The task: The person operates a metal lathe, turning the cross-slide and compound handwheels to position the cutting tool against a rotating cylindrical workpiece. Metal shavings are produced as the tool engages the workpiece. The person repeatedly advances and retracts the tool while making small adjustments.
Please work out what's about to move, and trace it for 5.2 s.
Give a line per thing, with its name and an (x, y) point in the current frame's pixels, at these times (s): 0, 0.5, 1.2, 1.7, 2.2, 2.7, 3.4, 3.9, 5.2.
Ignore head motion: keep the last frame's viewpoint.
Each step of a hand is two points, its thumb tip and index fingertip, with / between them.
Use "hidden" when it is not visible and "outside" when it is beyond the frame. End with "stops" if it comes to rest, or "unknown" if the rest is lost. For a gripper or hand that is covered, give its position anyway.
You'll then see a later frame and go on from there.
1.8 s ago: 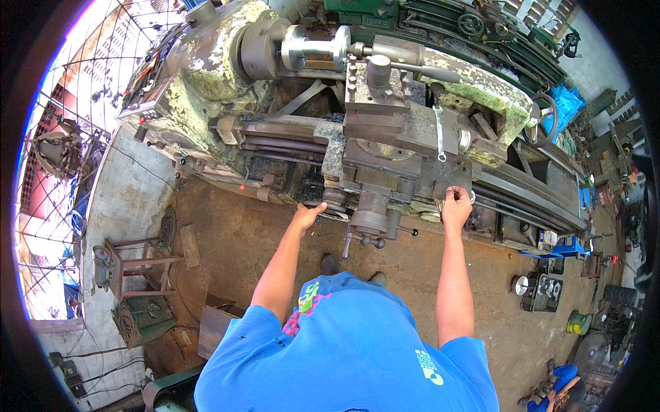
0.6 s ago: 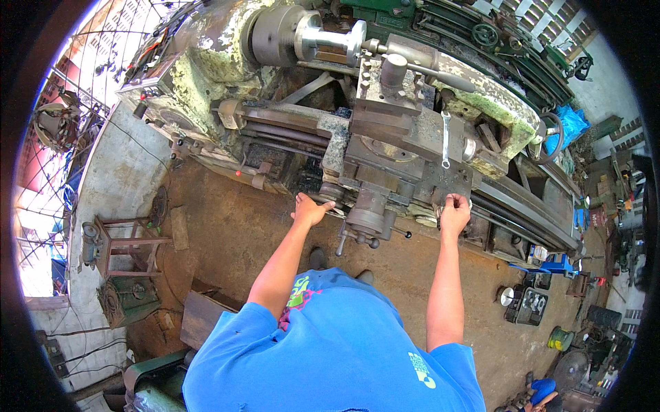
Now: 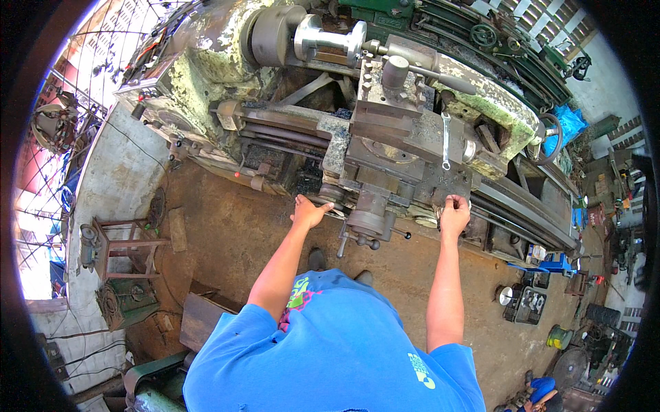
right hand: (450, 196)/(451, 197) (450, 196)/(451, 197) (451, 196)/(452, 197) (425, 223)/(425, 223) (411, 232)/(407, 234) (415, 236)/(406, 236) (465, 235)/(464, 236) (450, 210)/(452, 211) (449, 209)/(451, 211)

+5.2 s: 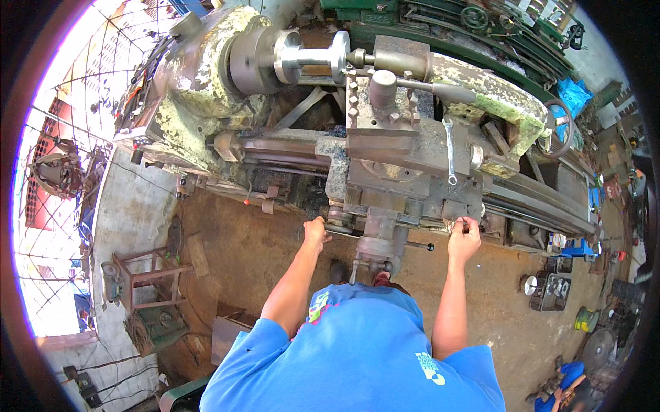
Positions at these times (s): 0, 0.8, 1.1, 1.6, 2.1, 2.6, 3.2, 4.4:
left hand: (324, 219)/(321, 224) (322, 218)/(324, 224) (324, 218)/(321, 223) (286, 246)/(286, 248) (319, 216)/(321, 225) (319, 218)/(320, 224) (348, 226)/(340, 224) (335, 220)/(309, 230)
right hand: (461, 219)/(463, 220) (462, 219)/(464, 218) (463, 220)/(465, 220) (471, 217)/(469, 218) (441, 242)/(443, 240) (427, 245)/(429, 245) (368, 257)/(401, 242) (389, 251)/(379, 243)

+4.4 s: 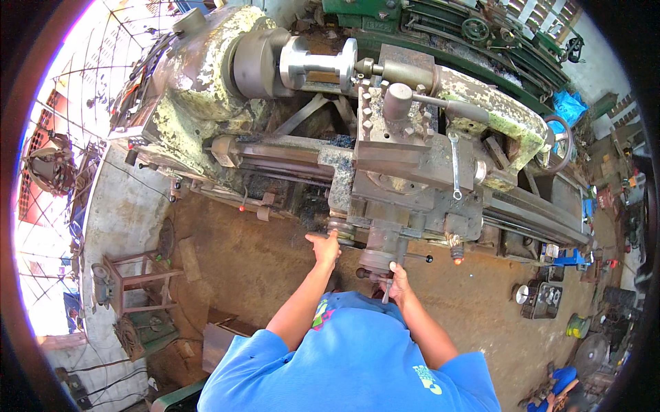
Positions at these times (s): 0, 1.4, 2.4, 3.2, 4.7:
right hand: (390, 263)/(378, 255) (443, 253)/(440, 256) (455, 218)/(456, 220) stops

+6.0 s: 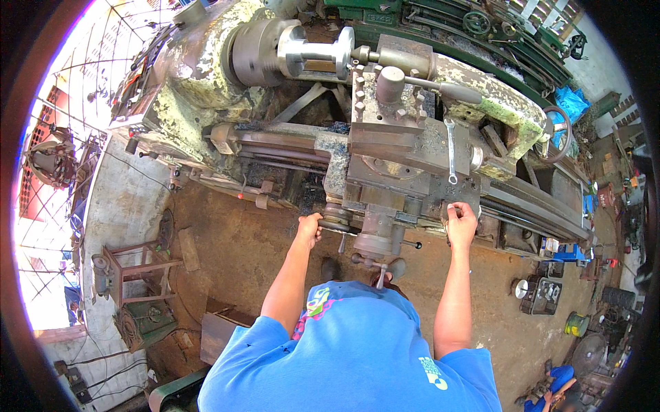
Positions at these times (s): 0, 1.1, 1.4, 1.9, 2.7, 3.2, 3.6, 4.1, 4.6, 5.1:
left hand: (320, 216)/(316, 221) (318, 212)/(297, 218) (344, 228)/(304, 218) unknown

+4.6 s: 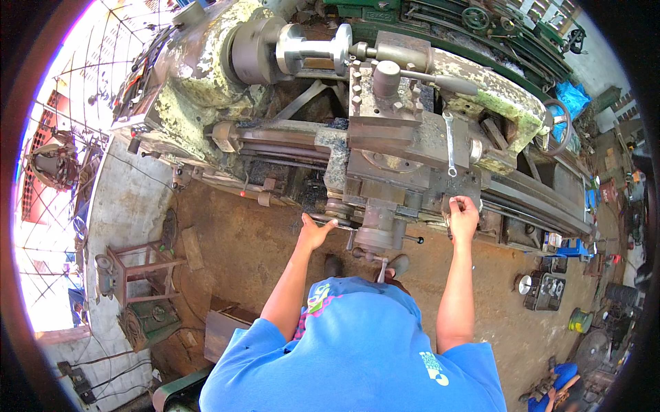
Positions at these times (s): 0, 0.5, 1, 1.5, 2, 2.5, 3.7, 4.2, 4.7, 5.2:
right hand: (452, 199)/(454, 201) (453, 199)/(454, 201) (453, 200)/(455, 201) (453, 198)/(455, 201) (452, 200)/(454, 201) (452, 199)/(454, 201) (453, 199)/(454, 201) (476, 210)/(475, 210) (423, 239)/(418, 243) (425, 235)/(420, 239)

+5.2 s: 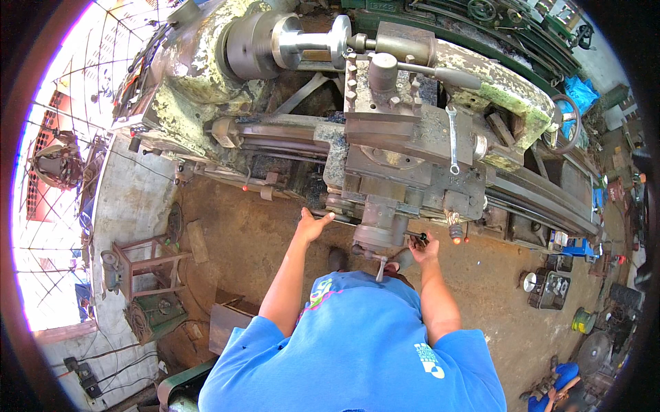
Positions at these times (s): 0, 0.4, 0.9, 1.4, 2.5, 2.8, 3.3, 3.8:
left hand: (334, 215)/(300, 210) (327, 205)/(301, 212) (325, 204)/(318, 211) (324, 205)/(319, 211) (324, 206)/(312, 210) stops
right hand: (429, 231)/(423, 234) (432, 231)/(424, 235) (434, 233)/(422, 236) (438, 236)/(426, 236) (458, 202)/(460, 203) stops

